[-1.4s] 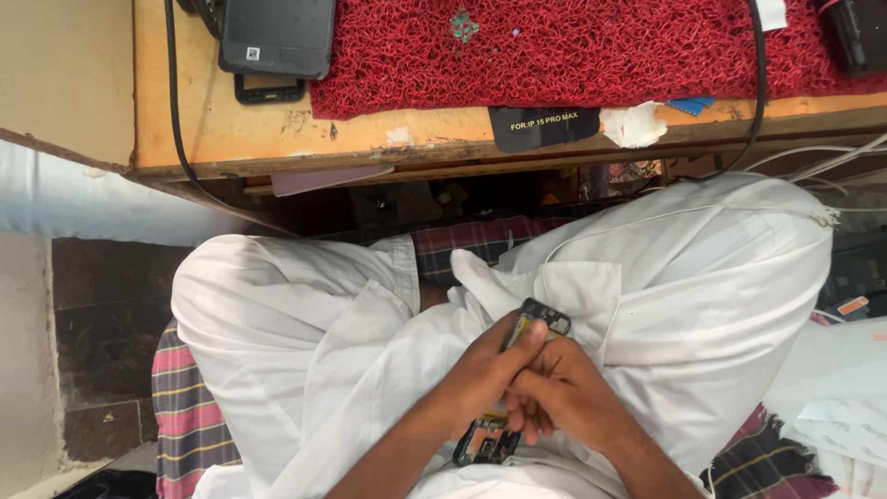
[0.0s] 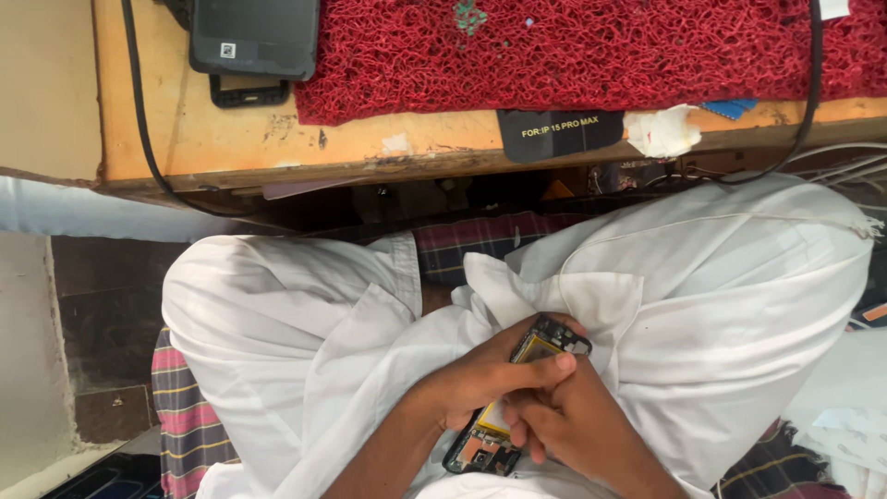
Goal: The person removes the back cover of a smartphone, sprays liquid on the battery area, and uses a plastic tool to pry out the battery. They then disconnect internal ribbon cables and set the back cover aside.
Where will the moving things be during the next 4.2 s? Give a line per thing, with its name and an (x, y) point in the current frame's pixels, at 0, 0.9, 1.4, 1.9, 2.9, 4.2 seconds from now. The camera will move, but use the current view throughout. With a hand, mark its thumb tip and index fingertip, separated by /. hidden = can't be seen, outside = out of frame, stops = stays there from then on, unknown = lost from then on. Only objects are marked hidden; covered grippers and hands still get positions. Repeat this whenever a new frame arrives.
opened smartphone with yellow-edged battery: (516, 396) (516, 409) (514, 402) (561, 403) (560, 393) (576, 404)
left hand: (562, 358)/(575, 346) (546, 287)/(574, 313) (475, 269)/(547, 292) (481, 284)/(552, 304) (552, 348)/(579, 331) (569, 362)/(579, 344)
right hand: (512, 392)/(515, 415) (559, 454)/(546, 460) (528, 475)/(511, 453) (573, 485)/(560, 439) (596, 424)/(589, 427) (635, 428)/(603, 406)

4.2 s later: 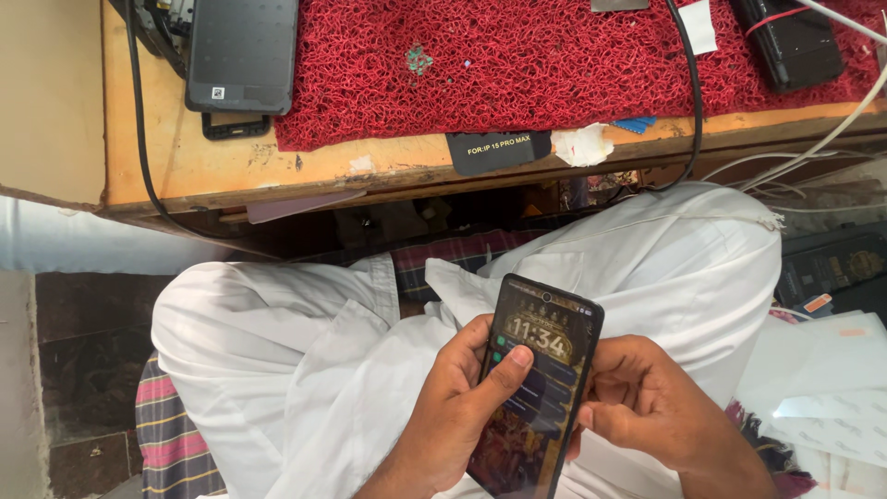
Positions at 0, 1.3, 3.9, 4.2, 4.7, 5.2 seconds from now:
opened smartphone with yellow-edged battery: (534, 391) (475, 294) (474, 327) (477, 317) (466, 329) (453, 329)
thin black plastic sheet: hidden hidden hidden (726, 163) (581, 354) (601, 372)
left hand: (522, 350)/(534, 337) (417, 266)/(540, 261) (420, 267)/(515, 268) (414, 275)/(494, 259) (495, 330)/(496, 291) (428, 320)/(474, 276)
right hand: (587, 409)/(559, 394) (827, 56)/(857, 29) unknown

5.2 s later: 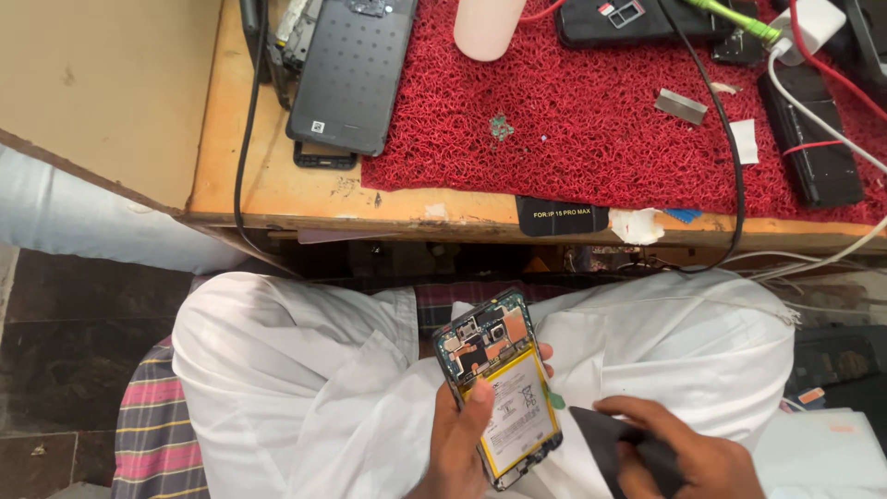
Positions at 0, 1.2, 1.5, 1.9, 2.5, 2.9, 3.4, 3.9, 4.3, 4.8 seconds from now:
opened smartphone with yellow-edged battery: (499, 390) (518, 385) (511, 388) (512, 397) (513, 406) (521, 407) (512, 401) (506, 419) (480, 384) (472, 317)
thin black plastic sheet: (624, 450) (560, 412) (562, 419) (603, 455) (587, 455) (596, 456) (602, 462) (631, 451) (573, 391) (598, 302)
white spray bottle: (488, 19) (488, 19) (488, 19) (488, 19) (488, 19) (488, 19) (488, 19) (488, 19) (488, 19) outside
left hand: (481, 379)/(520, 339) (533, 396)/(525, 343) (532, 395)/(524, 348) (540, 414)/(547, 373) (535, 418)/(538, 375) (538, 422)/(543, 387) (535, 414)/(539, 380) (514, 404)/(530, 386) (516, 388)/(500, 352) (505, 301)/(484, 272)
right hand: (627, 446)/(614, 398) (560, 408)/(562, 373) (557, 409)/(555, 377) (565, 423)/(558, 401) (561, 419)/(558, 400) (557, 416)/(554, 404) (552, 414)/(549, 400) (562, 416)/(563, 353) (557, 372)/(568, 268) outside

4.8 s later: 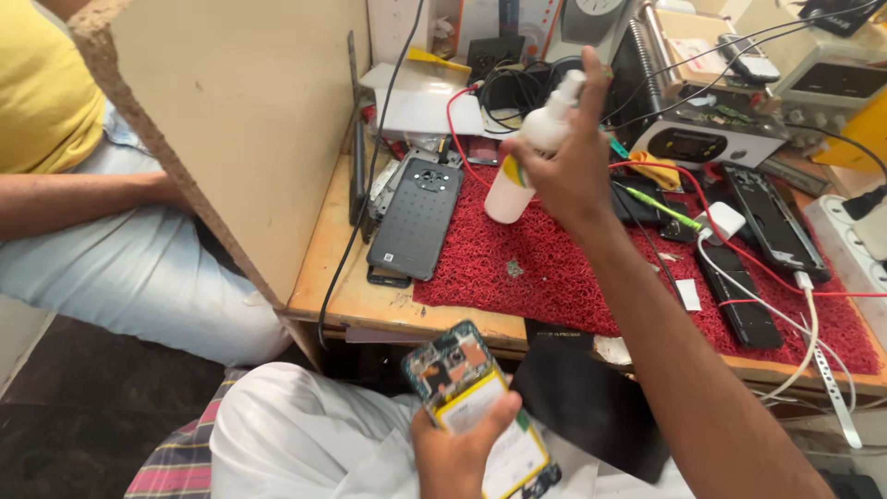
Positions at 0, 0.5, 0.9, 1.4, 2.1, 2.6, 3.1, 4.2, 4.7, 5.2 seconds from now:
opened smartphone with yellow-edged battery: (482, 419) (539, 336) (530, 272) (520, 275) stops
thin black plastic sheet: (589, 409) (579, 317) (614, 197) (588, 193) (560, 194) (563, 184) (566, 182) (571, 184) stops
white spray bottle: (531, 152) (843, 411) (653, 359) (618, 332) (599, 330) (605, 308) (606, 307) (699, 219) (696, 229) (649, 306)
left hand: (512, 403)/(495, 377) (555, 305)/(534, 290) (510, 261)/(523, 244) (524, 285)/(542, 295) (518, 210)/(506, 192) (517, 206)/(514, 186) (517, 206)/(513, 184) (517, 208)/(516, 184) (519, 215)/(517, 191) (519, 215)/(515, 193)
right hand: (504, 143)/(593, 50) (763, 350)/outside (615, 345)/(662, 255) (582, 310)/(605, 229) (555, 305)/(554, 230) (548, 287)/(537, 222) (548, 285)/(536, 225) (656, 215)/(708, 131) (639, 230)/(713, 181) (628, 320)/(630, 204)

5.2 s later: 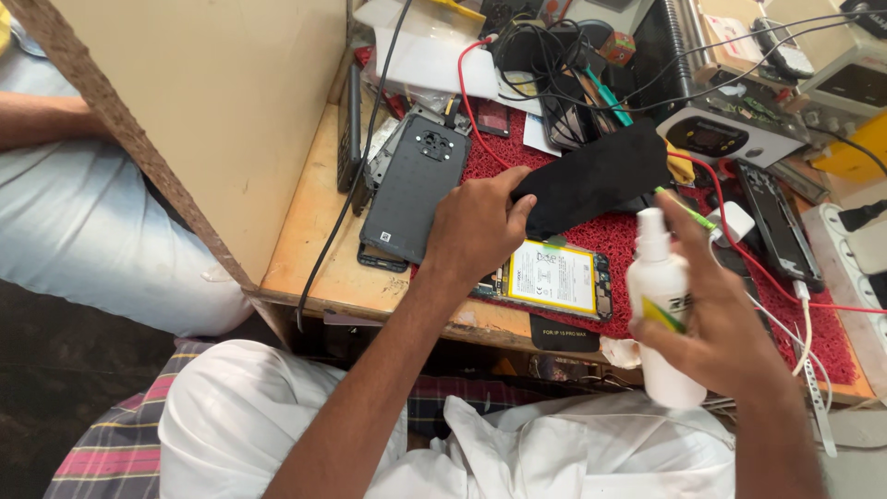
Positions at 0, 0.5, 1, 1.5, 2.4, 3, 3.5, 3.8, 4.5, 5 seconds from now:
opened smartphone with yellow-edged battery: (541, 276) (541, 276) (541, 276) (541, 276) (541, 276) (546, 274) (515, 243) (472, 227) (460, 240) (446, 212)
thin black plastic sheet: (590, 179) (589, 174) (589, 172) (593, 175) (578, 179) (534, 206) (509, 177) (478, 163) (472, 178) (457, 157)
white spray bottle: (663, 312) (602, 311) (605, 310) (683, 261) (666, 186) stops
left hand: (532, 200)/(530, 174) (531, 196)/(529, 172) (532, 194)/(530, 169) (532, 197)/(531, 170) (528, 197)/(524, 173) (525, 303)/(492, 187) (483, 290)/(469, 131) (465, 272)/(418, 119) (462, 283)/(386, 159) (412, 187)/(366, 144)
right hand: (641, 326)/(664, 203) (559, 295)/(556, 212) (556, 284)/(572, 205) (655, 234)/(726, 156) (652, 183)/(784, 109) (555, 219)/(534, 195) (526, 182)/(515, 172) (492, 170)/(470, 161) (484, 189)/(461, 177) (470, 175)/(445, 160)

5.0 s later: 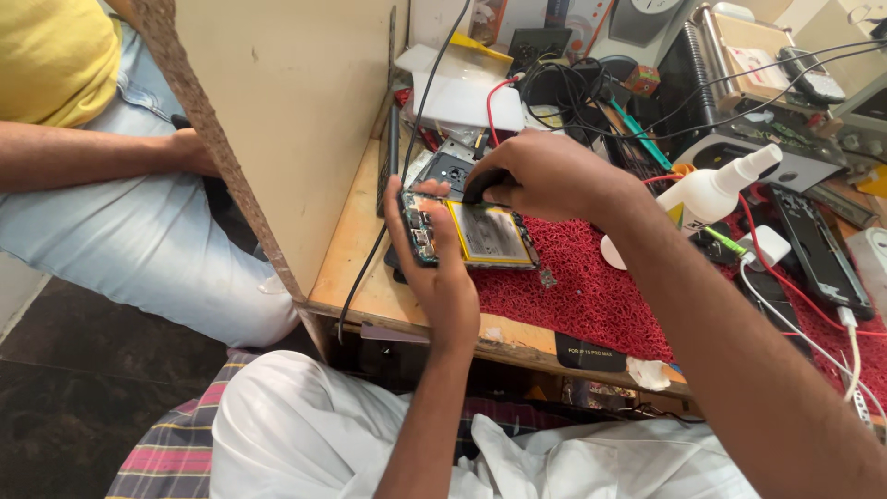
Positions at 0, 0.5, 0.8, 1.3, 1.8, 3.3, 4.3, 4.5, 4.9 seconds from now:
opened smartphone with yellow-edged battery: (470, 231) outside outside outside outside outside outside stops
thin black plastic sheet: (482, 183) outside outside outside outside outside stops
left hand: (440, 209)/(400, 172) (418, 472)/(462, 436) outside outside outside outside outside outside outside
right hand: (495, 199)/(472, 186) outside outside outside outside outside outside stops

